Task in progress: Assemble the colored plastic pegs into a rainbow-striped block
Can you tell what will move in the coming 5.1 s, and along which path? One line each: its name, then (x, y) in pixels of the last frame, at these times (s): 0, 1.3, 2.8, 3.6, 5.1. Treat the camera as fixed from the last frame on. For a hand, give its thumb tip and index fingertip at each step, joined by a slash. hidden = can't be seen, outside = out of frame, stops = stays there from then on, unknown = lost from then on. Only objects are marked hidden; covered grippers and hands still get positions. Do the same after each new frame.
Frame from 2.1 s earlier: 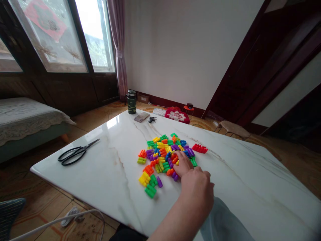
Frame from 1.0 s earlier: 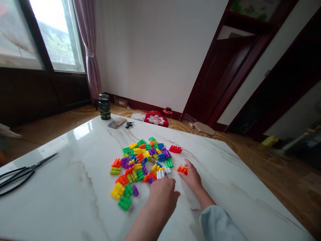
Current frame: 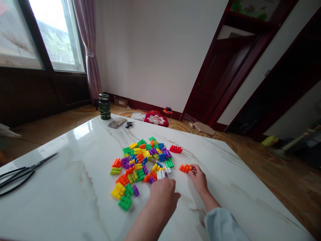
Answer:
orange peg block: (183, 169) (172, 152) stops
orange peg block: (189, 167) (179, 168) (184, 171) (179, 154) (178, 152)
right hand: (191, 171)/(190, 166) (177, 154)/(175, 151) (184, 172)/(185, 169) (182, 157)/(181, 157) (181, 162)/(180, 159)

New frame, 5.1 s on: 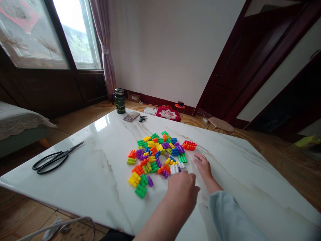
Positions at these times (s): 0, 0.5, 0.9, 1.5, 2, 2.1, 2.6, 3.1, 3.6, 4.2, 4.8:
orange peg block: (143, 162) (144, 163) (149, 157) (191, 155) (187, 152) (186, 151) (183, 150) (183, 147) stops
white peg block: (175, 169) (170, 185) stops
left hand: (199, 188)/(195, 181) (204, 174)/(206, 175) (203, 177)/(205, 180) (206, 184)/(209, 186) (206, 186)/(207, 189) (207, 186)/(207, 190) (205, 187)/(206, 187) (205, 188)/(206, 188) (205, 187)/(206, 187) (205, 188)/(205, 188) (205, 188)/(204, 189)
right hand: (195, 158)/(194, 155) (145, 165)/(142, 159) (153, 159)/(150, 157) (192, 157)/(190, 154) (188, 153)/(187, 151) (188, 153)/(187, 151) (182, 155)/(182, 159) (181, 157)/(179, 153) (182, 156)/(181, 154) stops

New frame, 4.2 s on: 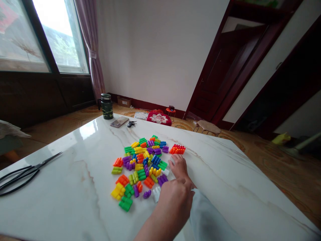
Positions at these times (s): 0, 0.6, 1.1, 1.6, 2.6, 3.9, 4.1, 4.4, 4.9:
orange peg block: (123, 180) (123, 180) (123, 180) (123, 180) (167, 161) (178, 152) stops
left hand: (191, 192)/(191, 192) (191, 192)/(190, 193) (192, 193)/(189, 195) (195, 188)/(201, 186) (194, 189)/(200, 190) (194, 193)/(196, 198) (194, 193)/(194, 199) stops
right hand: (170, 160)/(171, 157) (171, 160)/(171, 156) (172, 160)/(172, 157) (134, 176)/(121, 173) (171, 157)/(165, 161) (182, 158)/(179, 156) stops

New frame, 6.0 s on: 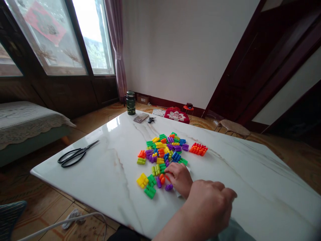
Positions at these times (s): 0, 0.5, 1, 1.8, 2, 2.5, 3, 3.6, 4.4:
orange peg block: (142, 154) (141, 152) (157, 152) (215, 159) (213, 156) (209, 153) stops
orange peg block: (161, 153) (161, 153) (161, 153) (161, 153) (161, 153) (161, 153) (161, 153) (161, 153) (194, 157)
left hand: (231, 204)/(235, 200) (226, 193)/(238, 190) (227, 197)/(239, 194) (231, 204)/(242, 204) (230, 204)/(242, 202) (230, 204)/(240, 203) (228, 202)/(236, 201) (232, 205)/(244, 201) (228, 203)/(240, 203)
right hand: (167, 172)/(165, 174) (143, 159)/(137, 159) (155, 153)/(152, 148) (214, 161)/(214, 159) (214, 158)/(213, 155) (211, 155)/(211, 150) (213, 158)/(216, 153) (171, 157)/(166, 152) (194, 156)/(192, 153)

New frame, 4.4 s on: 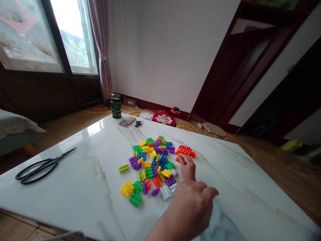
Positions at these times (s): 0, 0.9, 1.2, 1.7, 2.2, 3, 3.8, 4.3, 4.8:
orange peg block: (180, 159) (190, 155) stops
left hand: (207, 200)/(217, 199) (213, 208)/(217, 210) (212, 208)/(217, 211) (213, 209)/(214, 214) (213, 210)/(217, 212) unknown
right hand: (180, 158)/(177, 156) (195, 161)/(197, 159) (195, 162)/(193, 163) (193, 162)/(192, 159) (191, 163)/(190, 160) (188, 184)/(189, 172) (190, 199)/(192, 185) (190, 199)/(192, 185) (192, 213)/(195, 196)

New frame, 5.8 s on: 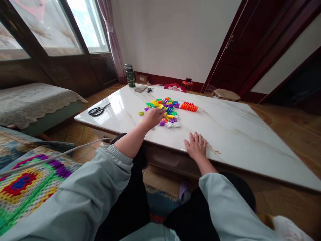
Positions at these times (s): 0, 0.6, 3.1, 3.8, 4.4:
lime green peg block: (154, 116) (154, 116) (154, 116) (164, 112) (153, 109)
left hand: (162, 115)/(165, 114) (142, 130)/(147, 127) (172, 160)/(174, 157) (166, 114)/(164, 111) (153, 106)/(155, 106)
right hand: (186, 139)/(191, 133) (188, 141)/(192, 135) (181, 131)/(181, 127) (182, 130)/(181, 127) (179, 131)/(178, 130)

